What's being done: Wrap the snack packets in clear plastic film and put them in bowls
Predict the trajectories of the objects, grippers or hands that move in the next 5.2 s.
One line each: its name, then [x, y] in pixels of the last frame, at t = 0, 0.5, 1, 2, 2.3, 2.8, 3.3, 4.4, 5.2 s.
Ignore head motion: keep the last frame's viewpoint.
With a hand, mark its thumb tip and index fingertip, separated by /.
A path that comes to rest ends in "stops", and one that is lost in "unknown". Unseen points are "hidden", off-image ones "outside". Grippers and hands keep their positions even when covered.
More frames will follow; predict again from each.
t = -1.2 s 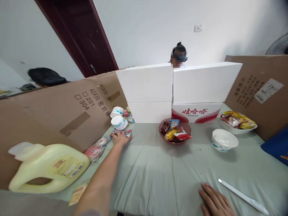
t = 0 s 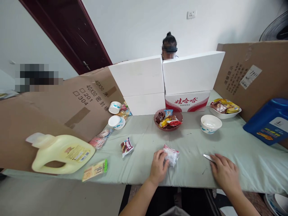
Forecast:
red and white snack packet: [171, 155] [172, 155] [173, 157] [175, 162] [175, 162] [178, 161] [158, 120] [163, 117] [163, 117]
clear plastic film: [171, 157] [171, 161] [169, 158] [171, 164] [174, 171] [177, 174] [172, 165] [174, 162] [170, 166]
left hand: [167, 159]/[167, 153] [172, 165]/[170, 159] [160, 153]/[159, 155] [170, 178]/[170, 182] [169, 179]/[175, 174] [176, 166]/[179, 151] [159, 119]/[159, 117] [155, 190]/[162, 173] [155, 161]/[157, 164]
right hand: [211, 161]/[209, 156] [181, 162]/[175, 157] [189, 159]/[189, 151] [190, 175]/[188, 179] [188, 190]/[184, 195] [183, 176]/[183, 158] [181, 178]/[181, 159] [196, 197]/[184, 181] [191, 170]/[188, 162]

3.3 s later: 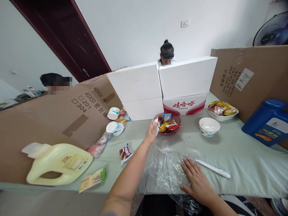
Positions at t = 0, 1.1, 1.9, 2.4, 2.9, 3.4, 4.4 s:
clear plastic film: [172, 171] [174, 168] [170, 172] [171, 170] [171, 169] [171, 165] [172, 166]
left hand: [157, 124]/[158, 122] [156, 199]/[162, 181] [154, 167]/[156, 170] [156, 157]/[158, 158] [153, 162]/[155, 162] [155, 153]/[158, 154] [165, 166]/[165, 153]
right hand: [182, 185]/[181, 164] [198, 205]/[185, 189] [192, 176]/[188, 168] [189, 162]/[191, 152] [193, 162]/[188, 155] [190, 157]/[190, 153] [179, 171]/[177, 156]

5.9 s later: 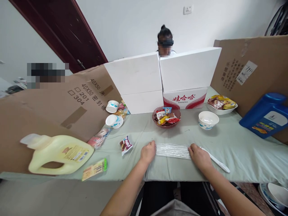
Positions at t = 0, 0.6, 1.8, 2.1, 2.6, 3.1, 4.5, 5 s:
clear plastic film: [172, 151] [172, 151] [177, 158] [177, 159] [178, 163] [176, 156] [183, 156] [180, 162]
left hand: [154, 145]/[154, 145] [174, 160]/[169, 145] [182, 172]/[182, 163] [174, 168]/[179, 167] [174, 160]/[174, 161] [174, 160]/[176, 153] [173, 163]/[179, 160] [170, 158]/[174, 158]
right hand: [190, 148]/[191, 149] [173, 162]/[172, 147] [185, 164]/[182, 167] [175, 149]/[174, 148] [176, 149]/[176, 145] [185, 179]/[177, 166] [187, 147]/[187, 146] [183, 164]/[176, 161]

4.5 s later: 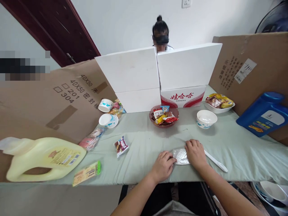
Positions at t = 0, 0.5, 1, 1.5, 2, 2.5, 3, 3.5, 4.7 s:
purple and white snack packet: [121, 146] [121, 146] [121, 146] [121, 146] [125, 141] [168, 149] [168, 147] [170, 146] [168, 145]
clear plastic film: [181, 157] [178, 162] hidden hidden hidden hidden hidden hidden hidden
clear plastic film: hidden hidden hidden hidden [124, 141] [168, 149] [169, 147] [170, 146] [168, 145]
white paper bowl with blue pattern: [207, 119] [207, 119] [207, 119] [204, 118] [204, 119] [204, 119] [203, 118] [227, 113] [209, 101]
white utility knife: [215, 161] [215, 161] [215, 161] [215, 161] [215, 161] [206, 153] [212, 159] [212, 159] [179, 144]
left hand: [171, 164]/[177, 161] [168, 159]/[172, 159] [169, 160]/[172, 161] [165, 160]/[168, 157] [127, 143]/[125, 138] [164, 146]/[160, 140] [165, 151]/[168, 144] [167, 152]/[171, 150] [165, 150]/[168, 147]
right hand: [185, 147]/[185, 146] [181, 165]/[174, 162] [196, 123]/[200, 121] [196, 121]/[200, 120] [199, 138]/[199, 133] [203, 155]/[202, 148] [202, 124]/[203, 122] [221, 116]/[222, 112] [185, 145]/[178, 142]

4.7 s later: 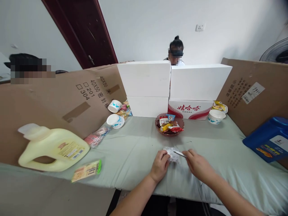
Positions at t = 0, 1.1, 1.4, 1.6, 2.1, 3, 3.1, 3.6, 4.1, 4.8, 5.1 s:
purple and white snack packet: [171, 155] [167, 156] [171, 156] [166, 156] [169, 158] [166, 151] [168, 143] [180, 120] stops
clear plastic film: [171, 155] [171, 153] [173, 153] [170, 152] [162, 150] [166, 167] [165, 165] [159, 166] [159, 166] [163, 168] [164, 168]
white paper bowl with blue pattern: [116, 121] [116, 121] [116, 121] [116, 121] [116, 121] [116, 121] [116, 121] [115, 120] [155, 136] [217, 134] [215, 134]
white utility knife: [184, 155] [220, 168] stops
left hand: [167, 159]/[171, 157] [157, 150]/[157, 150] [161, 152]/[158, 148] [160, 151]/[156, 148] [163, 161]/[170, 156] [157, 183]/[162, 174] [157, 185]/[162, 176] [122, 127]/[123, 123] [147, 142]/[147, 141] [184, 197]/[185, 180] [176, 200]/[178, 179]
right hand: [188, 158]/[182, 154] [195, 155]/[193, 154] [179, 163]/[176, 161] [170, 157]/[167, 152] [177, 154]/[174, 155] [170, 156]/[166, 144] [171, 148]/[168, 136] [171, 153]/[169, 150] [176, 165]/[181, 150] [207, 146]/[208, 139] outside/[175, 187]

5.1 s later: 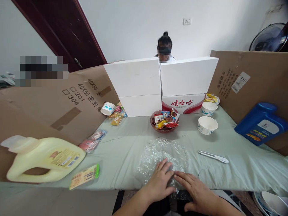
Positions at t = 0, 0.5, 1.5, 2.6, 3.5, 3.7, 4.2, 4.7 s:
clear plastic film: [162, 163] [169, 168] [170, 164] [168, 162] [170, 163] [171, 164] [172, 165] [170, 162]
left hand: [175, 192]/[176, 172] [148, 180]/[150, 183] [158, 159]/[160, 157] [150, 154]/[150, 150] [161, 181]/[161, 170] [149, 181]/[154, 179] [147, 162]/[149, 162] [148, 157]/[149, 153]
right hand: [185, 211]/[174, 180] [192, 174]/[187, 174] [183, 157]/[181, 152] [186, 146]/[184, 142] [180, 181]/[175, 165] [196, 189]/[189, 175] [196, 172]/[194, 174] [190, 158]/[190, 156]

